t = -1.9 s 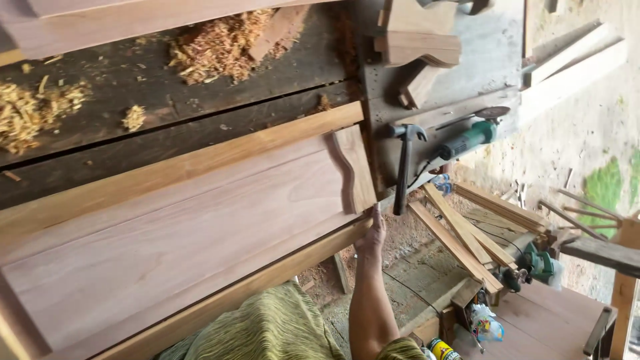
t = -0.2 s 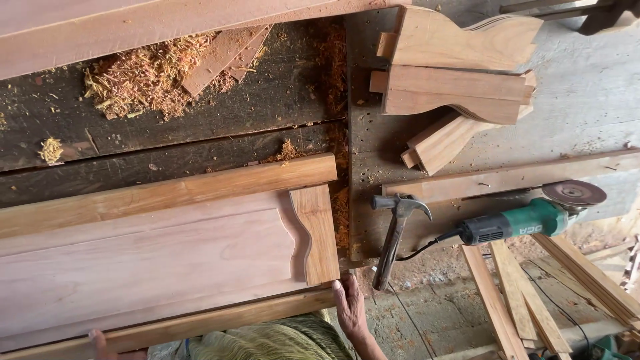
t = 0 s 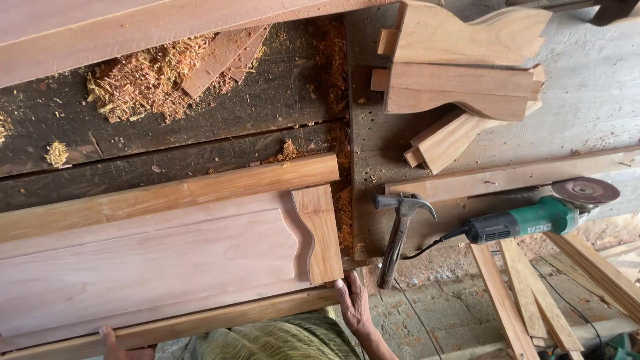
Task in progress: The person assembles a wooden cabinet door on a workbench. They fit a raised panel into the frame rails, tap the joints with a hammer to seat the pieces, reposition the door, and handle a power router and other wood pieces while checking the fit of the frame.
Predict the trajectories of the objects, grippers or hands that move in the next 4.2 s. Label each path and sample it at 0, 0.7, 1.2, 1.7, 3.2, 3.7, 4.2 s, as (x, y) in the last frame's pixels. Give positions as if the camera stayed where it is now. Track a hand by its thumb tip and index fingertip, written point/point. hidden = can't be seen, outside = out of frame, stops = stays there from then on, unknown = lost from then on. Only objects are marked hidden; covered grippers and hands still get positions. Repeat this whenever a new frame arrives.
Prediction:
long wooden stile: (180, 325) (189, 311) (192, 316) (192, 317) (183, 317) (218, 301) (222, 294)
left hand: (104, 326)/(117, 313) (98, 318)/(115, 302) (95, 321)/(110, 310) (95, 324)/(111, 313) (101, 329)/(123, 314) (147, 311)/(175, 298) (47, 342)/(88, 310)
right hand: (338, 279)/(338, 275) (330, 281)/(342, 257) (332, 287)/(344, 261) (330, 286)/(343, 261) (336, 275)/(343, 262) (357, 273)/(363, 262) (392, 257)/(388, 243)

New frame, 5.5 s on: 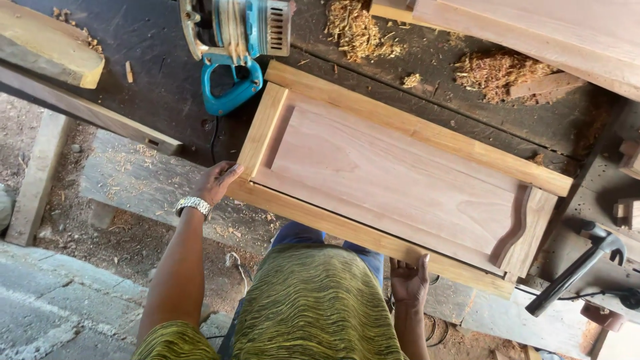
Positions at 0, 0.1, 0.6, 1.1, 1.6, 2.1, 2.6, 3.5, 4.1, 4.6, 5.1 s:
long wooden stile: (365, 236) (368, 236) (359, 239) (333, 220) (349, 218) (375, 226) (379, 209) (463, 89) (441, 66) stops
raised wooden door panel: (390, 185) (390, 185) (390, 185) (390, 185) (390, 185) (390, 185) (390, 185) (390, 185) (390, 185) (394, 171) (399, 163)
U-shaped wooden door frame: (420, 128) (420, 128) (420, 128) (420, 128) (420, 128) (420, 128) (420, 128) (421, 124) (417, 116) (405, 110) (410, 107)
left hand: (241, 168)/(237, 168) (243, 167)/(237, 171) (236, 170)/(238, 168) (239, 164)/(239, 162) (238, 158)/(230, 167) (237, 174)/(239, 166) (223, 174)/(230, 167) (257, 151)/(245, 139) (275, 146)/(243, 129) (278, 136)/(269, 139) (279, 133)/(258, 127)
right hand: (429, 255)/(418, 251) (431, 255)/(419, 250) (425, 264)/(414, 260) (433, 254)/(423, 249) (434, 249)/(425, 244) (437, 246)/(424, 241) (460, 220)/(447, 214) (527, 99)/(509, 105) (430, 205)/(414, 221) (388, 207)/(380, 206) (399, 209)/(377, 207)

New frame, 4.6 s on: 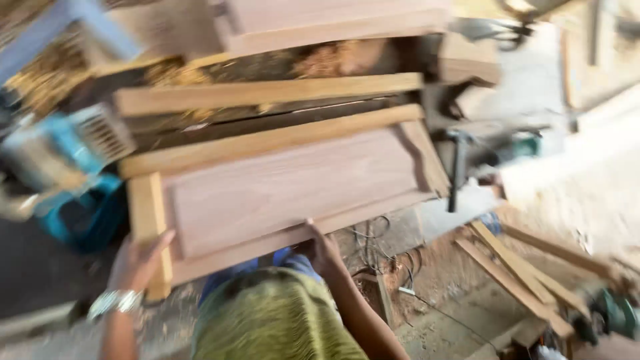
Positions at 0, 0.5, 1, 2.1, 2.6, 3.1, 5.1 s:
raised wooden door panel: (295, 195) (294, 183) (292, 178) (302, 177) (318, 176) (297, 171) hidden
U-shaped wooden door frame: (270, 140) (274, 132) (283, 127) (293, 126) (301, 130) (286, 142) (232, 165)
left hand: (171, 233)/(163, 239) (168, 227)/(140, 233) (232, 240)/(247, 237) (233, 216)/(235, 220) (259, 222)/(269, 221) (175, 252)/(176, 245) (60, 79)/(12, 59)
right hand: (310, 224)/(303, 225) (318, 219)/(301, 227) (316, 217)/(299, 239) (440, 165)/(447, 141) (432, 176)/(444, 148) (274, 187)/(261, 176) unknown

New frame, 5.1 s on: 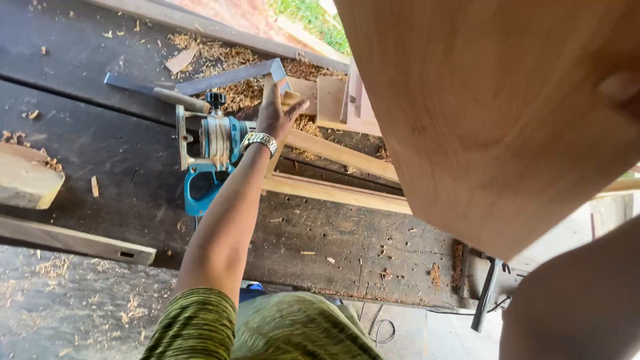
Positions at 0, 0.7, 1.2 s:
raised wooden door panel: hidden (329, 268) (309, 266)
U-shaped wooden door frame: (345, 196) (384, 202) (384, 202)
left hand: (306, 101)/(287, 81) (195, 228)/(209, 214) (179, 269)/(173, 258)

